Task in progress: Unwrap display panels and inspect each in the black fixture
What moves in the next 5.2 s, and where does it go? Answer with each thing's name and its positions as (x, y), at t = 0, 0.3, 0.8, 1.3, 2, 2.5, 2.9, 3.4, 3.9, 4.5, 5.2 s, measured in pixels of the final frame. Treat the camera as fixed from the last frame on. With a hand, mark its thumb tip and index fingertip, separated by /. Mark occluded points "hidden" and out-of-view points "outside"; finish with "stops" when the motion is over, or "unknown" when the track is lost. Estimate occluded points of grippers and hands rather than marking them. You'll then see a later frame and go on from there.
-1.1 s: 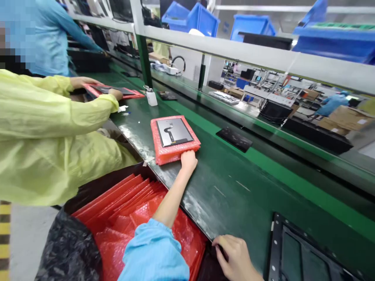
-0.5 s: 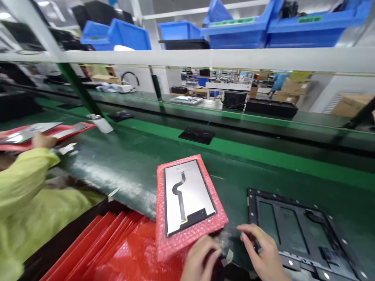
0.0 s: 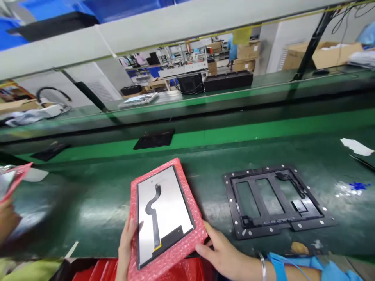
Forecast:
stack of red bubble-wrapped panels: (165, 220) (182, 201) (190, 190) stops
display panel with ribbon cable: (162, 213) (182, 193) (186, 188) (184, 189) (254, 180) (290, 160) (288, 193) (287, 193) (286, 194) (287, 193) (269, 196)
red bubble wrap sheet: (165, 219) (181, 200) (190, 189) stops
right hand: (193, 247)/(187, 224) (206, 246)/(201, 217) (233, 257)/(217, 241) (272, 229)/(258, 224) (289, 198)/(275, 187) (327, 165)/(321, 166) (309, 181)/(310, 180) (303, 182)/(304, 179) (302, 183)/(301, 178) (304, 178)/(312, 184) (286, 163)/(300, 165)

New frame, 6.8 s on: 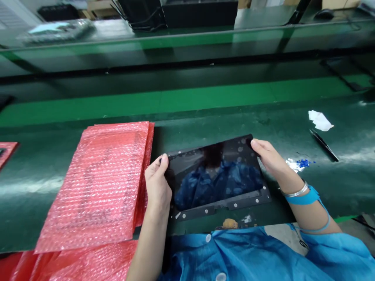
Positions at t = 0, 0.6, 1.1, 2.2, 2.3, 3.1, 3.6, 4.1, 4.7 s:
display panel with ribbon cable: (214, 172) (207, 144) (209, 133) (211, 93) stops
display panel with ribbon cable: hidden hidden hidden (88, 186) (88, 186) (97, 183) (88, 199) (179, 186) (226, 179)
red bubble wrap sheet: (97, 183) (97, 183) (97, 183) (65, 279) outside stops
left hand: (169, 152)/(167, 162) (168, 155)/(171, 155) (175, 165)/(176, 155) unknown
right hand: (246, 143)/(245, 153) (248, 143)/(249, 149) (243, 136)/(246, 130) (251, 139)/(248, 139) (250, 140)/(248, 139) (252, 141)/(249, 140) (243, 159)/(238, 151) unknown

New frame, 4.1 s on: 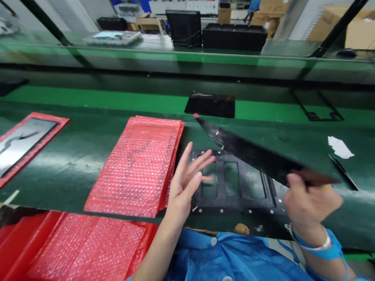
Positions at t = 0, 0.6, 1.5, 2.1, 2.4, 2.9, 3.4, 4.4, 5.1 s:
display panel with ribbon cable: (209, 175) (243, 182) (205, 141) (161, 133) (132, 146) (161, 156) (255, 181) (244, 183) (245, 183)
thin black plastic frame: (317, 105) (317, 105) (290, 98) (265, 141) (239, 177) (240, 180) hidden hidden hidden
left hand: (199, 174)/(190, 146) (202, 184)/(197, 163) (186, 151)/(183, 147) (157, 159)/(143, 156) (126, 170)/(114, 166) (152, 174)/(139, 167) (210, 181)/(211, 169) (202, 192)/(199, 169) (201, 191)/(203, 174)

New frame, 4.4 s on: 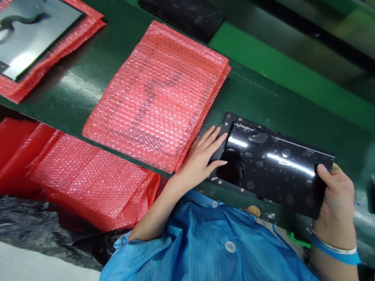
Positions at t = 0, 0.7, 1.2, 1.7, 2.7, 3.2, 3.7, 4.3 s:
display panel with ribbon cable: (274, 168) (274, 168) (271, 165) (270, 164) (250, 157) (261, 156) (282, 160) (272, 135)
left hand: (226, 161)/(231, 135) (223, 160)/(232, 142) (226, 165)/(233, 147) (226, 164)/(233, 146) (287, 209)/(289, 190) (279, 146)/(275, 130) (260, 113)/(253, 102) (223, 95)/(218, 100)
right hand: (313, 167)/(319, 162) (311, 165)/(318, 162) (308, 163)/(314, 162) (312, 157)/(312, 168) (291, 143)/(310, 149) (311, 139)/(311, 145) (336, 141)/(311, 155) (334, 153)/(305, 153)

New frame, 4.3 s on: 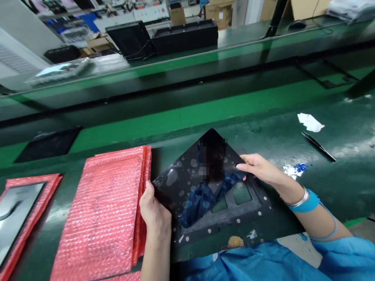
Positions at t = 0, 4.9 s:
display panel with ribbon cable: (199, 178) (123, 125)
right hand: (234, 168)/(233, 171) (235, 165)/(227, 164)

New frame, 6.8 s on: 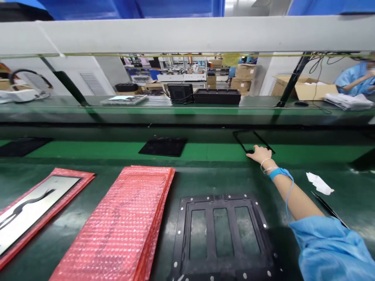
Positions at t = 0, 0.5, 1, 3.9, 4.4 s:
display panel with ribbon cable: hidden hidden hidden (181, 223) (212, 228)
thin black plastic frame: (253, 143) (242, 144) (228, 229) (237, 222) hidden
right hand: (248, 154)/(253, 150) (245, 157)/(245, 149) (279, 259)/(252, 245) (240, 274)/(228, 257) (248, 267)/(227, 257)

